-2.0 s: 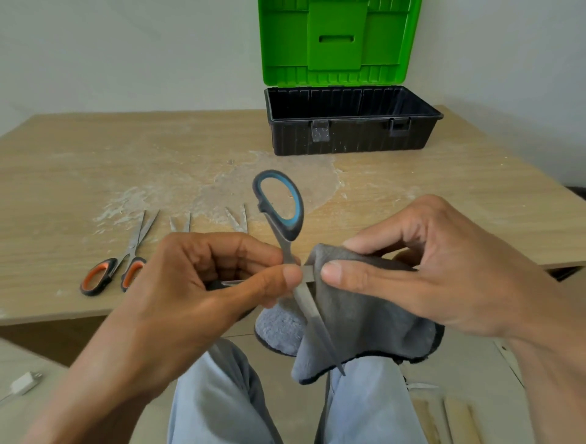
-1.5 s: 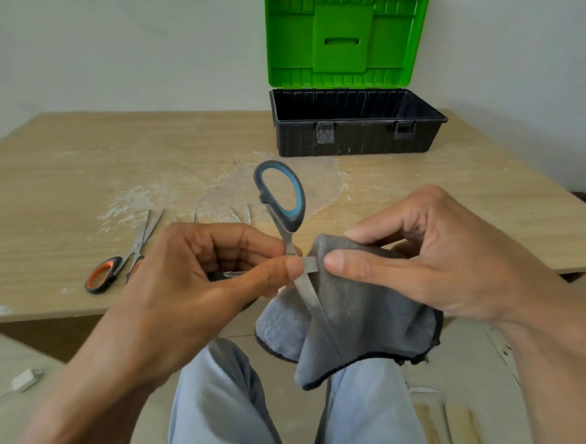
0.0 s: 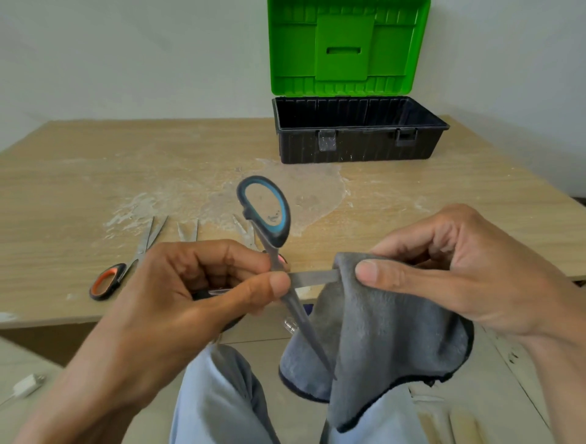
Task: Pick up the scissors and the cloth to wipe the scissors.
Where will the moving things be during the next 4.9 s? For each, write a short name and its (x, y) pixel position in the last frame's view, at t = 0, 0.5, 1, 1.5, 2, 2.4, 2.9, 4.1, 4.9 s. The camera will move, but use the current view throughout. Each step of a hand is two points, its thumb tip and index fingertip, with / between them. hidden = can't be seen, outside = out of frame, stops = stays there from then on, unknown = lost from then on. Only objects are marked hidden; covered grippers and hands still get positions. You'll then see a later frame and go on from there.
blue and gray handled scissors: (280, 275) (268, 260) (263, 257) (268, 257) (268, 258) (279, 263) (276, 259) (263, 251) (271, 251)
gray cloth with black trim: (380, 337) (376, 307) (376, 298) (377, 298) (379, 292) (367, 294) (359, 314) (362, 312) (368, 295)
left hand: (297, 290)/(297, 289) (282, 270)/(275, 272) (281, 264)/(276, 271) (282, 265)/(276, 275) (295, 274)/(277, 264) (306, 280)/(297, 275) (308, 279)/(289, 272) (286, 267)/(266, 272) (275, 257)/(281, 257)
right hand: (361, 271)/(345, 273) (380, 245)/(362, 249) (388, 236)/(368, 238) (392, 240)/(372, 242) (380, 239)/(358, 231) (367, 259)/(340, 251) (361, 260)/(344, 259) (389, 243)/(359, 243) (373, 235)/(357, 237)

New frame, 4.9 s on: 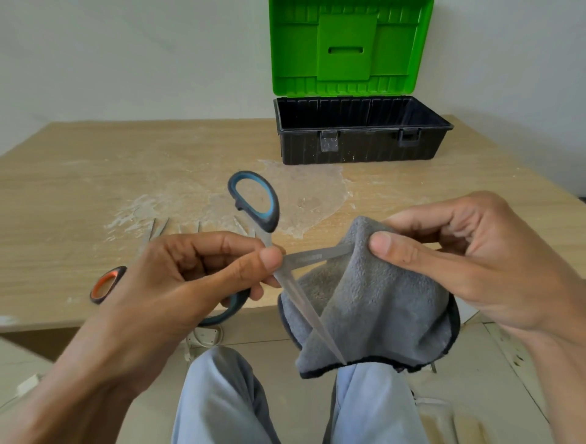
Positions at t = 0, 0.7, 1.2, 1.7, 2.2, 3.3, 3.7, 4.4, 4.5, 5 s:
blue and gray handled scissors: (272, 257) (277, 262) (285, 264) (282, 275) (288, 269) (261, 264) (248, 247) (217, 204) (235, 215) (271, 227)
gray cloth with black trim: (371, 302) (375, 309) (382, 285) (374, 288) (359, 250) (328, 239) (337, 219) (364, 272) (365, 287) (362, 302)
left hand: (275, 264)/(282, 262) (284, 271)/(293, 254) (294, 266)/(299, 248) (277, 224)/(298, 263) (286, 317)/(276, 247) (265, 258)/(275, 274) (247, 250)/(259, 255) (214, 227)/(226, 228) (233, 233)/(244, 232) (281, 247)/(289, 226)
right hand: (376, 241)/(360, 242) (394, 253)/(367, 247) (390, 229)/(369, 210) (370, 246)/(356, 227) (385, 241)/(370, 225) (350, 259)/(339, 240) (402, 217)/(384, 196) (412, 217)/(386, 188) (402, 228)/(372, 206) (381, 247)/(350, 236)

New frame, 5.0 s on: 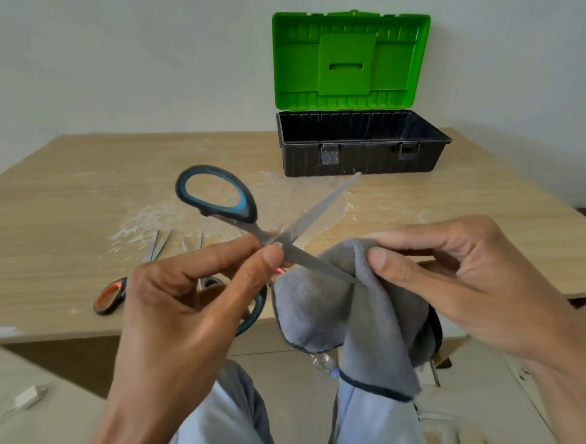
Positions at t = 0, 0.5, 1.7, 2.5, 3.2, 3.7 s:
blue and gray handled scissors: (274, 244) (280, 271) (281, 279) (278, 285) (291, 288) (274, 285)
gray cloth with black trim: (362, 316) (358, 351) (346, 356) (369, 349) (358, 345) (369, 361)
left hand: (283, 263)/(291, 243) (288, 289)/(289, 268) (294, 290)/(299, 286) (288, 299)/(296, 289) (314, 295)/(316, 292) (279, 289)/(291, 293)
right hand: (380, 262)/(350, 251) (337, 287)/(317, 290) (329, 304)/(354, 334) (357, 293)/(373, 321) (334, 284)/(337, 300) (375, 294)/(358, 302)

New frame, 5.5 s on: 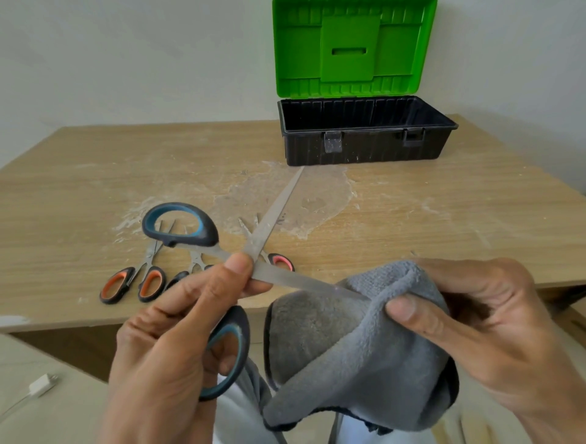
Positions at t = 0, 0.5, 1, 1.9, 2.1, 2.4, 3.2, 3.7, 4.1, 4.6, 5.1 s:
blue and gray handled scissors: (244, 264) (253, 266) (280, 269) (269, 267) (274, 275) (294, 295) (318, 317) (322, 311) (306, 317) (314, 312) (321, 324)
gray cloth with black trim: hidden (370, 327) (366, 360) (397, 291) (405, 287) (414, 301) (372, 362) (379, 354) (394, 345) (388, 367) (409, 383)
left hand: (250, 269)/(269, 287) (264, 273)/(264, 267) (289, 275)/(290, 265) (278, 275)/(290, 266) (289, 297)/(300, 282) (306, 314)/(311, 297) (337, 333)/(338, 330) (333, 314)/(335, 316) (327, 323)/(326, 321) (329, 317)/(331, 317) (328, 335)/(337, 338)

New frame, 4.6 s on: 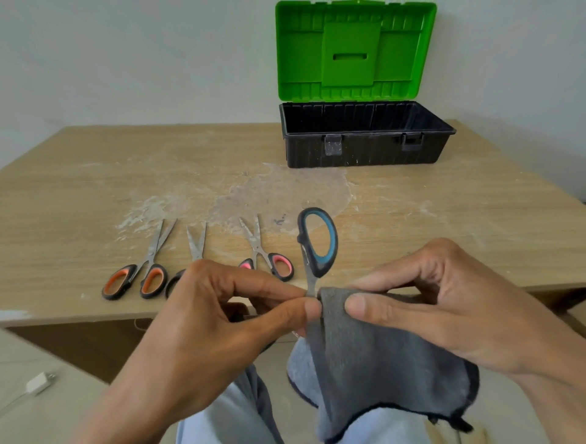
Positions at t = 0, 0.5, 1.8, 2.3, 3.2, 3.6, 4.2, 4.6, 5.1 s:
blue and gray handled scissors: (312, 307) (319, 318) (313, 303) (300, 282) (338, 275) (338, 280) (291, 271) (305, 272) (328, 237)
gray cloth with black trim: (383, 362) (402, 375) (366, 354) (381, 335) (407, 339) (393, 344) (427, 321) (425, 330) (409, 301)
left hand: (327, 311)/(329, 312) (325, 329)/(334, 331) (324, 309)/(328, 318) (306, 288)/(311, 300) (349, 280)/(345, 296) (352, 288)/(352, 305) (298, 285)/(291, 294) (327, 289)/(316, 288) (335, 236)/(337, 251)
right hand: (352, 310)/(328, 296) (356, 314)/(344, 318) (338, 304)/(341, 314) (376, 281)/(361, 286) (380, 279)/(366, 286) (373, 280)/(363, 290) (466, 246)/(427, 242) (419, 265)/(400, 265) (411, 232)/(388, 235)

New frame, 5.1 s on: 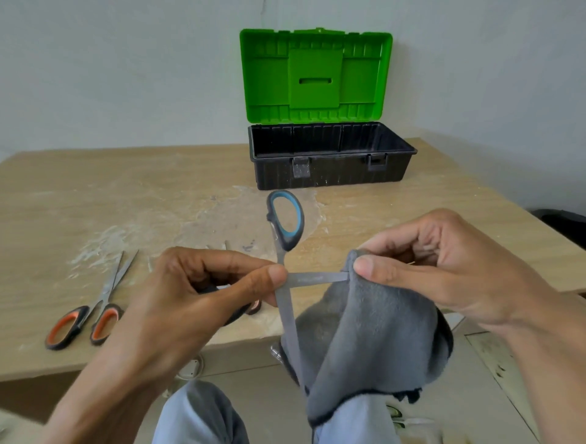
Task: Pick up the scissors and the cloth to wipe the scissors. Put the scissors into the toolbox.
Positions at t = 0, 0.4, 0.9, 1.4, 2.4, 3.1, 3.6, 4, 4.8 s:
blue and gray handled scissors: (281, 277) (211, 214) (265, 201) (311, 162) (352, 133) hidden hidden hidden hidden
gray cloth with black trim: (371, 334) (379, 256) (367, 258) (365, 253) stops
left hand: (287, 277)/(292, 290) (223, 214)/(224, 224) (274, 200)/(270, 201) (321, 158)/(317, 170) (300, 133)/(285, 144) (292, 146)/(287, 159) (293, 146)/(288, 151) (290, 147)/(281, 141) (232, 313)/(213, 285)
right hand: (366, 266)/(346, 268) (384, 186)/(365, 196) (362, 218)/(367, 206) (324, 189)/(315, 195) (355, 131)/(362, 132) (347, 156)/(353, 161) (339, 153)/(350, 158) (324, 155)/(332, 146) (234, 304)/(253, 280)

